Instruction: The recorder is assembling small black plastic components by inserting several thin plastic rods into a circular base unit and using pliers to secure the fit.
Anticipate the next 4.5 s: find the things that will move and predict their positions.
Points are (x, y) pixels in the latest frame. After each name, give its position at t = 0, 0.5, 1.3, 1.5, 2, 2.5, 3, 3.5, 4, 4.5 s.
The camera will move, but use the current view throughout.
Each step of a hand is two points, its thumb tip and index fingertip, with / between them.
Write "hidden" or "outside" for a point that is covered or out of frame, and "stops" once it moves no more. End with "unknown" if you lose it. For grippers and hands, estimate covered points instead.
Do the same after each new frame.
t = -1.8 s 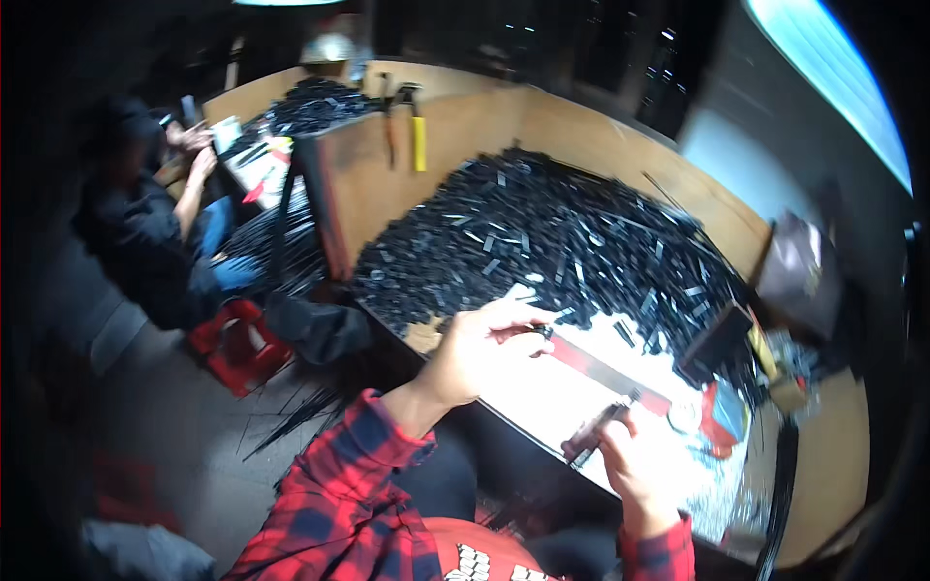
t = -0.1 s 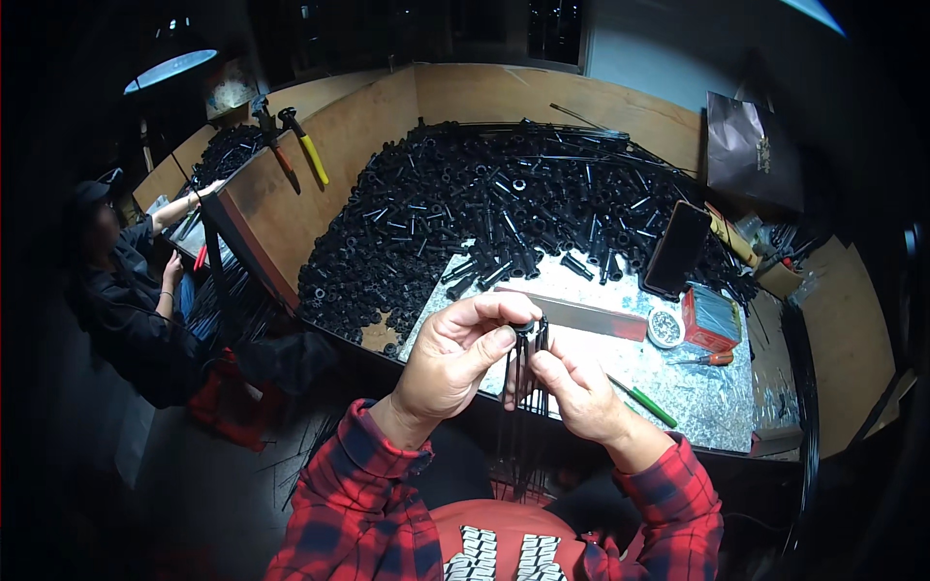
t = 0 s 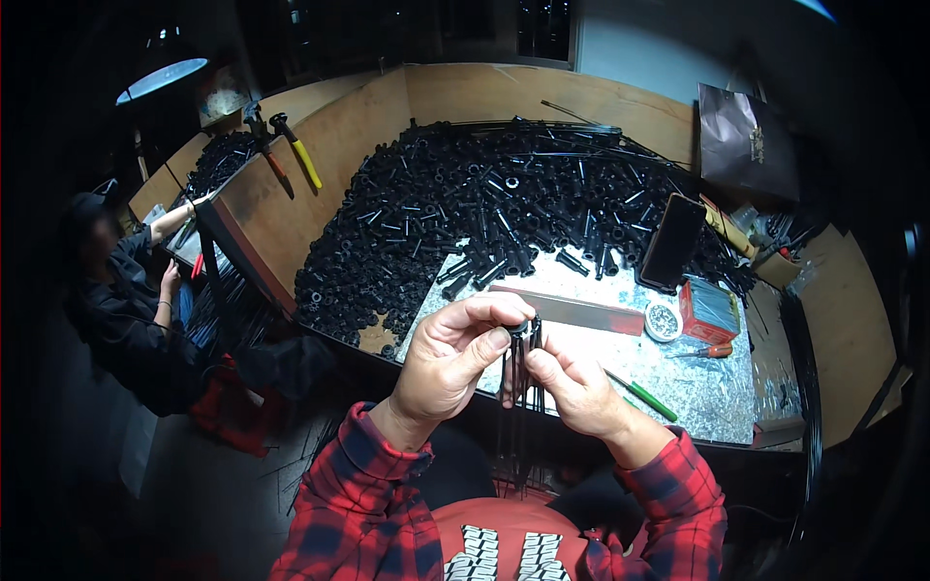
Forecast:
black plastic circular hub: (519, 330) (516, 333) (518, 346) (520, 353) (515, 315) (497, 347) (473, 352) (467, 354) (437, 371) (451, 389)
bundle of thin black rods: (522, 399) (520, 392) (517, 405) (514, 409) (528, 382) (507, 387) (478, 370) (469, 373) hidden hidden
green-handled pliers: (628, 386) (628, 386) (628, 386) (628, 386) (628, 386) (628, 386) (628, 386) (628, 386) (605, 373) (625, 366)
left hand: (505, 338)/(518, 319) (501, 338)/(516, 323) (500, 357)/(518, 330) (502, 361)/(528, 337) (529, 343)/(513, 280) (500, 365)/(503, 334) (503, 355)/(480, 338) (489, 354)/(475, 346) (462, 371)/(450, 362) (481, 389)/(468, 385)
right hand: (531, 353)/(505, 353) (521, 378)/(507, 371) (519, 382)/(515, 387) (516, 393)/(513, 396) (515, 362)/(532, 357) (500, 381)/(520, 382) (487, 381)/(490, 361) (483, 383)/(493, 377) (608, 400)/(624, 391) (622, 400)/(633, 400)

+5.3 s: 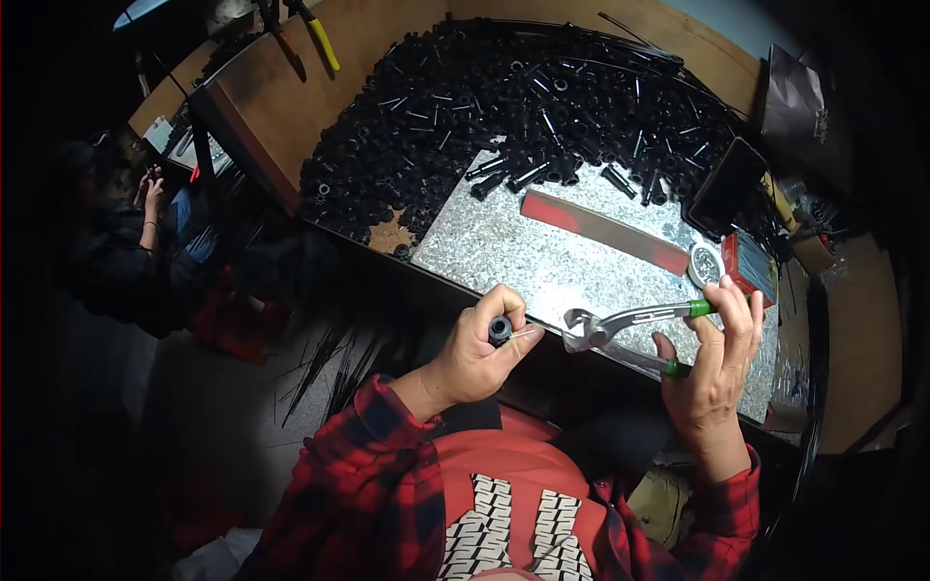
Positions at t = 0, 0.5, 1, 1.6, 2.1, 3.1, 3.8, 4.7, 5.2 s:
black plastic circular hub: (498, 330) (504, 332) (515, 335) (500, 363) (506, 356) (510, 359) (499, 370) (511, 356) (535, 361)
green-handled pliers: (632, 334) (628, 328) (607, 330) (568, 402) (562, 399) (567, 392) (706, 248) (685, 246) (625, 353)
left hand: (537, 331)/(516, 327) (554, 368)/(531, 300) (570, 367)/(545, 308) (531, 431)/(533, 354) (526, 436)/(544, 363) (547, 418)/(547, 360) (538, 433)/(538, 333) (560, 405)/(542, 318) (588, 406)/(559, 312)
right hand: (669, 335)/(693, 318) (668, 327)/(686, 309) (660, 334)/(664, 313) (593, 441)/(615, 424) (601, 430)/(604, 420) (581, 419)/(589, 398) (719, 277)/(724, 276) (651, 285)/(649, 294) (560, 363)/(558, 361)

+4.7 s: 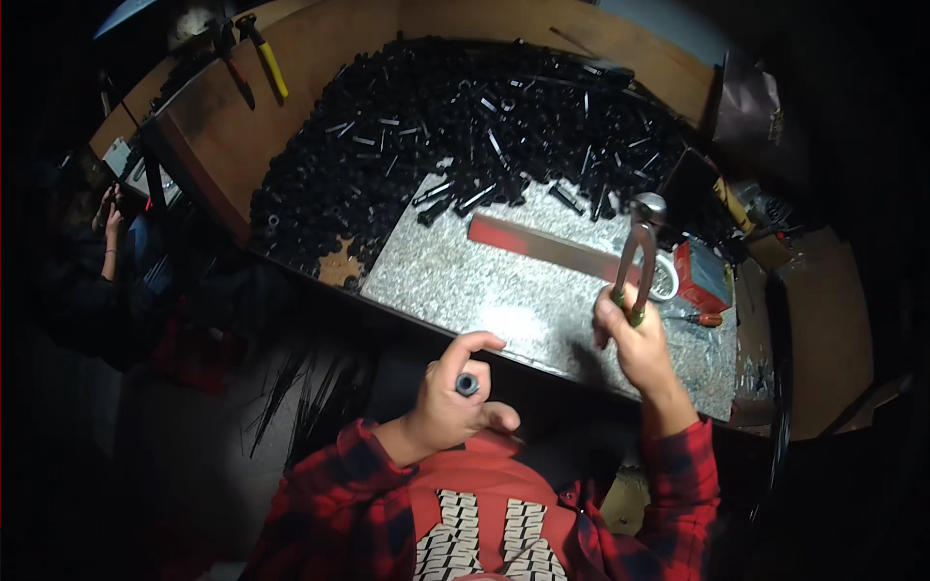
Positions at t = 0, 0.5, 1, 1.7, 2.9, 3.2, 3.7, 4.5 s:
black plastic circular hub: (466, 383) (490, 387) (487, 387) (484, 388) (445, 370) (448, 371) (432, 370) (432, 379)
green-handled pliers: (636, 264) (588, 377) (581, 384) (567, 405) (522, 393) (521, 395) (514, 401) (506, 412)
left hand: (518, 428)/(495, 343) (546, 427)/(511, 338) (545, 427)/(509, 336) (535, 426)/(505, 338) (505, 416)/(476, 330) (505, 417)/(477, 330) (487, 428)/(467, 324) (490, 416)/(469, 329)
right hand: (604, 303)/(602, 312) (515, 387)/(514, 386) (504, 397)/(506, 385) (493, 406)/(502, 388) (576, 406)/(554, 359) (584, 408)/(559, 362) (573, 423)/(551, 365) (568, 434)/(543, 382)

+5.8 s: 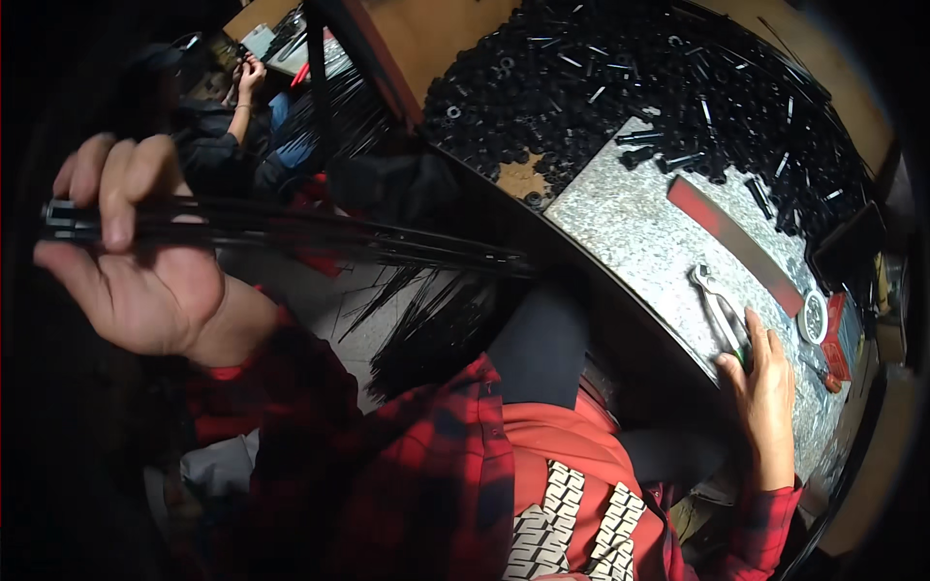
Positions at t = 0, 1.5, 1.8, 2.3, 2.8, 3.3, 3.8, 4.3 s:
bundle of thin black rods: hidden hidden hidden hidden (851, 482) (871, 474) hidden hidden
left hand: (34, 293)/(62, 193) (621, 257)/(641, 214) (637, 228)/(644, 176) (626, 226)/(634, 182) (626, 227)/(635, 188) (632, 229)/(637, 197) (633, 232)/(636, 205) (673, 250)/(688, 202)
right hand: (729, 362)/(757, 309) (775, 407)/(809, 380) (830, 492)/(842, 491) (832, 497)/(833, 500) (845, 492)/(840, 498) (856, 487)/(848, 496) (865, 482)/(863, 489) unknown

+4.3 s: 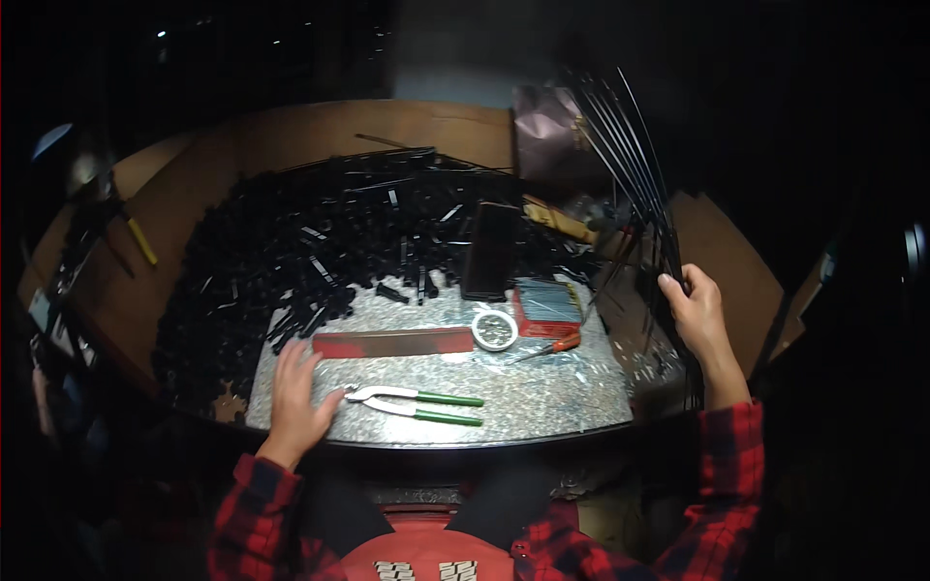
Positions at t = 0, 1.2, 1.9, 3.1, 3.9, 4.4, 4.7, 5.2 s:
bundle of thin black rods: (661, 240) (279, 331) (260, 334) (403, 409) (388, 377) (388, 378) (385, 379) (387, 368)
single thin black rod: hidden hidden hidden hidden (413, 371) (429, 385) (491, 353) hidden
left hand: (334, 392)/(317, 356) (280, 317)/(267, 292) (274, 323)/(273, 308) (393, 447)/(418, 416) (417, 460)/(408, 404) (417, 461)/(404, 392) (406, 457)/(399, 398) (405, 461)/(404, 400)
right hand: (665, 278)/(672, 288) (387, 420)/(372, 373) (408, 417)/(401, 403) (427, 488)/(427, 489) (433, 473)/(432, 451) (449, 446)/(445, 443) (549, 388)/(538, 387) (679, 297)/(687, 285)

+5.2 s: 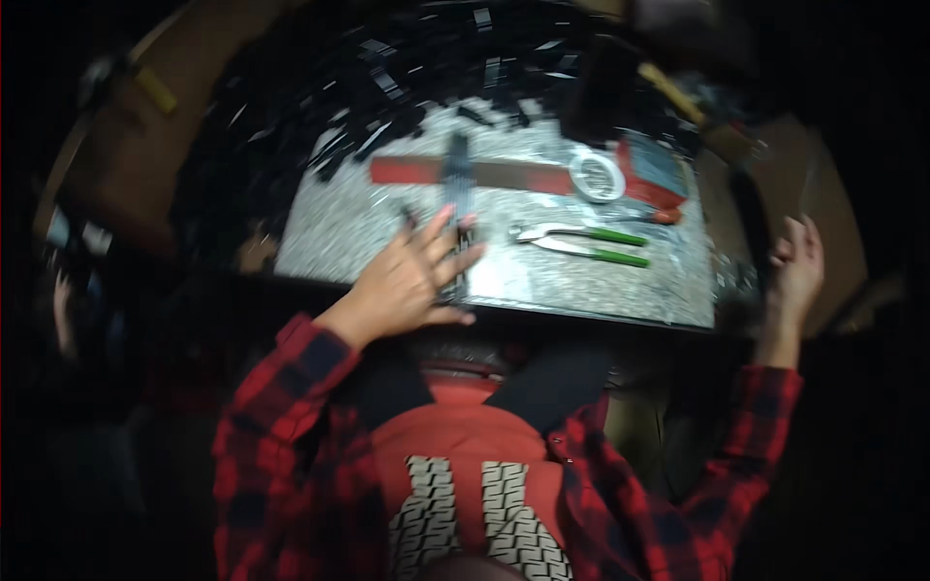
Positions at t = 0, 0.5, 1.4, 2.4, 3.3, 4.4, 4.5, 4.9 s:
left hand: (463, 322)/(475, 245) (475, 320)/(480, 234) (468, 316)/(476, 243) (441, 282)/(470, 244) (437, 294)/(471, 243) (437, 279)/(468, 238) stops
right hand: (789, 219)/(795, 211) (812, 222)/(822, 224) (610, 170)/(612, 156) (501, 184)/(512, 167) (666, 171)/(663, 171) (522, 156)/(503, 141) stops

